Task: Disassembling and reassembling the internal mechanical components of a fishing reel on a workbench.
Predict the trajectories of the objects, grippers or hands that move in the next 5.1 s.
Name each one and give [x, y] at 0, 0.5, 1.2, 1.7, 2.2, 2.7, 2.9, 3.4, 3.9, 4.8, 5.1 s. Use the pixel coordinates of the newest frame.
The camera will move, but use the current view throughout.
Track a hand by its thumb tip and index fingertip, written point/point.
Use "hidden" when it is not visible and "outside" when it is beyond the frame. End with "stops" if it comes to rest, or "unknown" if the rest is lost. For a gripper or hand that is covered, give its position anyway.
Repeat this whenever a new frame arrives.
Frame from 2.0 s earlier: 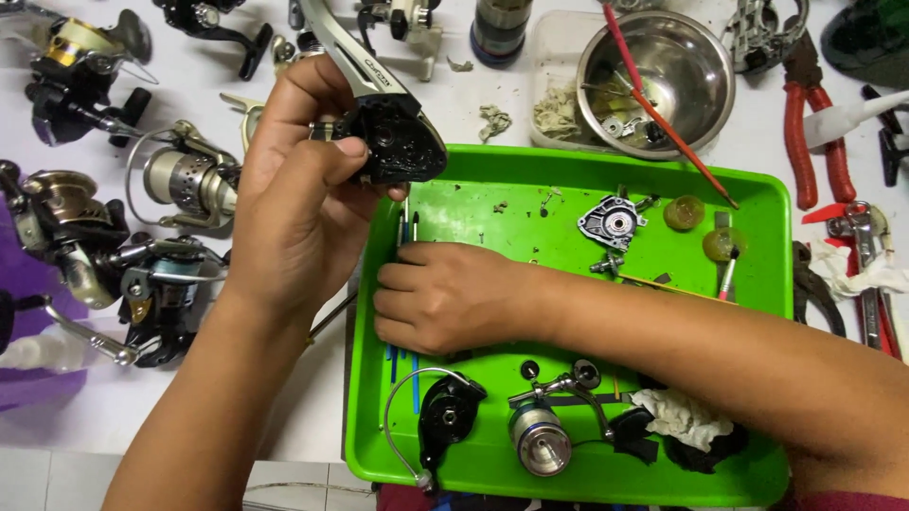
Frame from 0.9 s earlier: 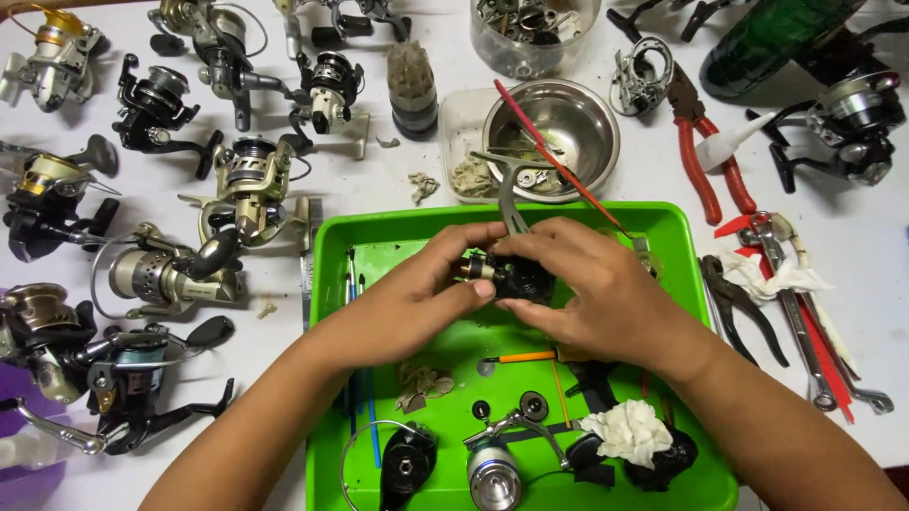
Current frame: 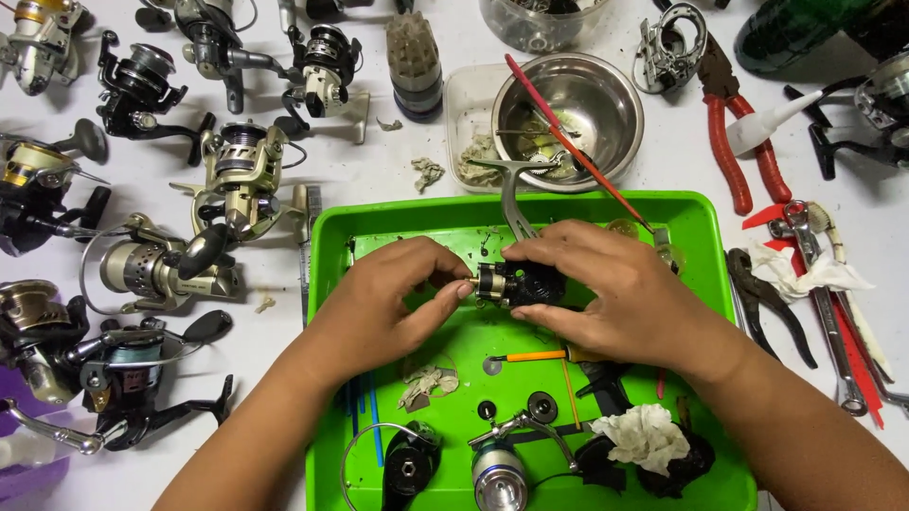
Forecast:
black fishing reel body with silver foot: [525, 280] [527, 277] [524, 276] [522, 276] [508, 285] [508, 285] [507, 285] [501, 281] [494, 283] [482, 288] [491, 295]
left hand: [466, 291]/[461, 281] [467, 288]/[463, 282] [467, 291]/[461, 281] [464, 301]/[468, 267] [470, 311]/[476, 270] [471, 313]/[471, 270] [475, 317]/[471, 269] [474, 319]/[471, 265] [469, 315]/[466, 266] [442, 305]/[456, 279] [453, 315]/[458, 293]
right hand: [517, 317]/[507, 249] [518, 314]/[507, 249] [518, 315]/[507, 250] [515, 321]/[507, 250] [510, 328]/[497, 256] [500, 325]/[486, 265] [500, 320]/[487, 265] [511, 303]/[495, 263] [510, 299]/[484, 266] [491, 316]/[470, 262] [490, 342]/[472, 266]

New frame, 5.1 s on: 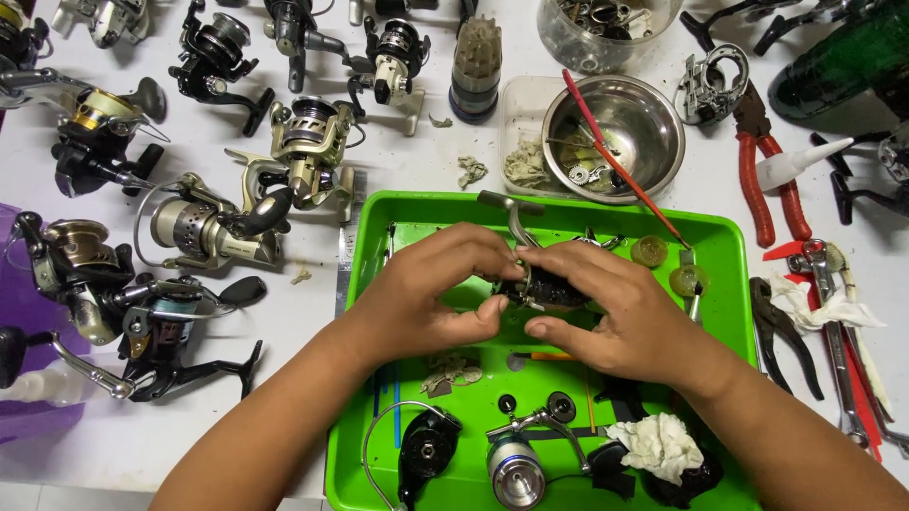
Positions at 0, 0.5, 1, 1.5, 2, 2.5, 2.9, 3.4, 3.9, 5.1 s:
black fishing reel body with silver foot: [540, 284] [559, 287] [559, 272] [558, 271] [571, 253] [567, 226] [498, 270] [510, 293] stops
left hand: [502, 299]/[513, 277] [514, 309]/[524, 294] [506, 278]/[509, 258] [508, 276]/[510, 262] [504, 263]/[506, 242] [515, 233]/[518, 214] [493, 236]/[502, 225] [524, 299]/[528, 276] stops
right hand: [531, 330]/[522, 256] [552, 334]/[539, 256] [579, 277]/[558, 249] [587, 278]/[562, 249] [612, 291]/[573, 237] [566, 365]/[557, 253] [593, 288]/[574, 264] [554, 289]/[554, 274] stops

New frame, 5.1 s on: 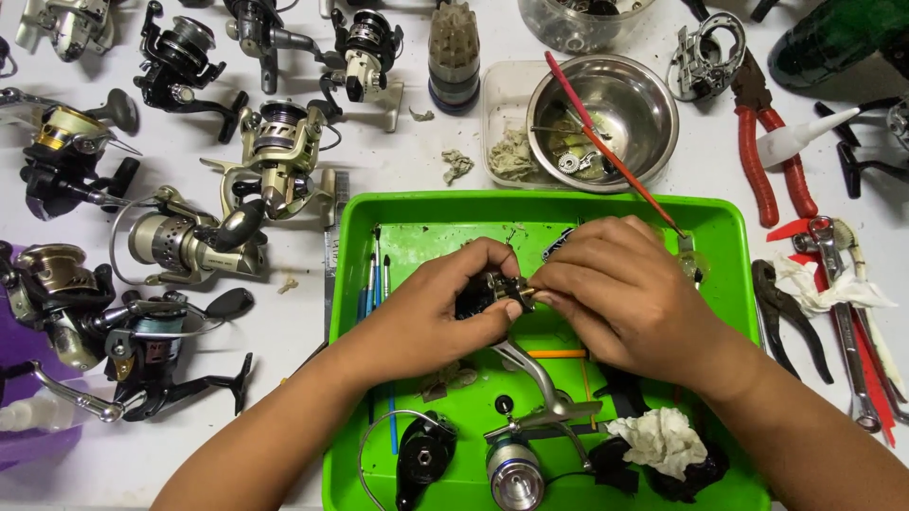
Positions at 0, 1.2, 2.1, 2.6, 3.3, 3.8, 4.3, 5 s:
black fishing reel body with silver foot: [491, 297] [491, 303] [503, 301] [506, 297] [386, 229] [408, 181] [432, 190] [448, 198]
left hand: [512, 309]/[513, 282] [518, 324]/[513, 288] [518, 320]/[510, 278] [513, 314]/[513, 283] [392, 232]/[356, 191] [409, 174]/[407, 146] [430, 202]/[424, 156] [458, 226]/[448, 177]
right hand: [537, 292]/[538, 279] [544, 305]/[544, 291] [544, 306]/[544, 289] [540, 301]/[543, 281] [616, 251]/[607, 218] [570, 248]/[570, 230] [521, 239]/[544, 237] [521, 225]/[544, 238]

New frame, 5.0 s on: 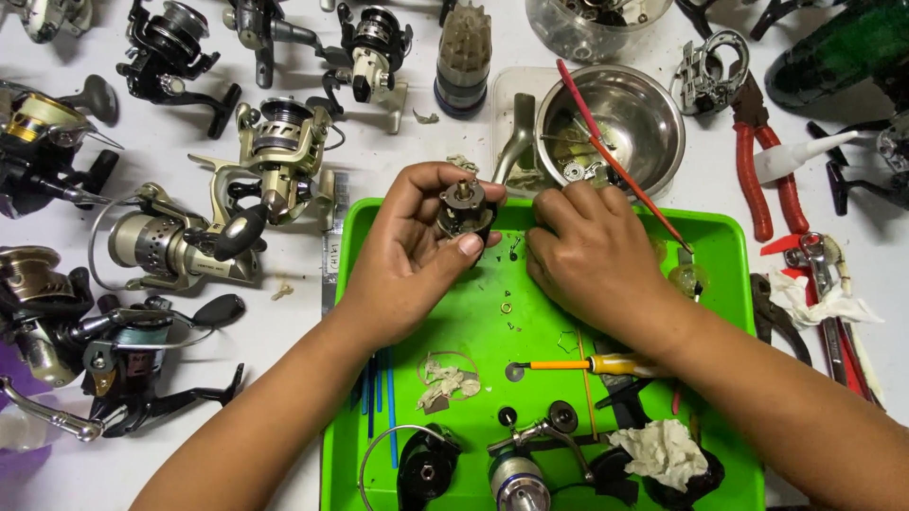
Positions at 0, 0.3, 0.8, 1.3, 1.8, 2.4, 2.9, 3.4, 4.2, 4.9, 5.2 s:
black fishing reel body with silver foot: [466, 210] [465, 208] [466, 208] [464, 208] [467, 212] [467, 213] [470, 218] [490, 239] [504, 258] [509, 263] [505, 269]
tiny metal screw: hidden hidden hidden hidden hidden hidden hidden hidden hidden [559, 278] [537, 285]
left hand: [477, 240]/[465, 188] [474, 235]/[461, 185] [476, 235]/[464, 183] [475, 235]/[461, 184] [479, 239]/[467, 189] [482, 241]/[468, 189] [486, 247]/[472, 194] [501, 271]/[497, 210] [515, 288]/[516, 227] [522, 294]/[515, 232] [525, 292]/[511, 247]
right hand: [529, 236]/[553, 249] [547, 237]/[561, 233] [535, 244]/[554, 251] [534, 248]/[555, 246] [534, 244]/[553, 244] [532, 253]/[555, 253] [547, 242]/[553, 237] [611, 249]/[616, 236] [579, 275]/[577, 264] [559, 286]/[584, 256] [551, 287]/[580, 278]

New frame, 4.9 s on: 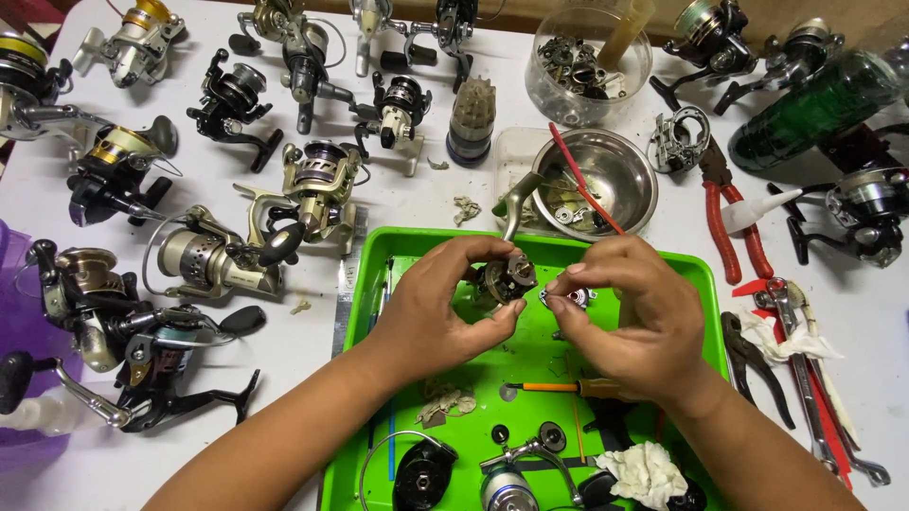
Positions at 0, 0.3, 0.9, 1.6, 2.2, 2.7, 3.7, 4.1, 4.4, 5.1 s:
black fishing reel body with silver foot: [504, 278] [501, 284] [496, 288] [497, 289] [512, 301] [525, 309] [517, 307] [511, 313] stops
tiny metal screw: [545, 291] [527, 294] [522, 294] [527, 294] [563, 273] [558, 272] [558, 293] [541, 299] stops
left hand: [514, 306]/[510, 252] [518, 305]/[506, 264] [520, 304]/[508, 268] [522, 306]/[509, 266] [529, 318]/[540, 262] [540, 330]/[552, 275] [536, 329]/[528, 282] [539, 331]/[535, 285] [537, 332]/[533, 286] [534, 327]/[519, 287]
right hand: [546, 299]/[565, 272] [539, 298]/[560, 286] [533, 297]/[559, 289] [538, 295]/[570, 284] [569, 279]/[628, 224] [563, 280]/[625, 212] [572, 300]/[648, 242] [562, 304]/[611, 267] [560, 303]/[598, 278] [558, 307]/[599, 277]

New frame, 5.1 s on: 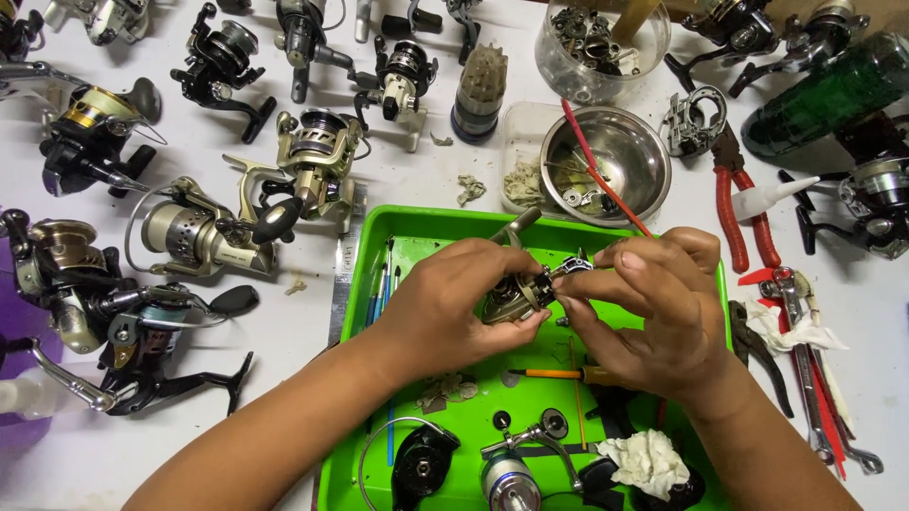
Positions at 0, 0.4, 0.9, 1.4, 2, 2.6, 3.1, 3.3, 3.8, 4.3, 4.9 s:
left hand: [545, 313]/[532, 271] [543, 314]/[527, 271] [542, 311]/[525, 272] [545, 308]/[539, 279] [546, 303]/[544, 284] [542, 298]/[534, 275] stops
right hand: [573, 293]/[625, 262] [573, 292]/[629, 256] [570, 287]/[621, 256] [573, 291]/[616, 269] [562, 305]/[572, 323] [556, 325]/[544, 382] [558, 325]/[552, 386] [561, 329]/[574, 381] [574, 313]/[645, 340] [569, 315]/[623, 362] [572, 316]/[617, 357]

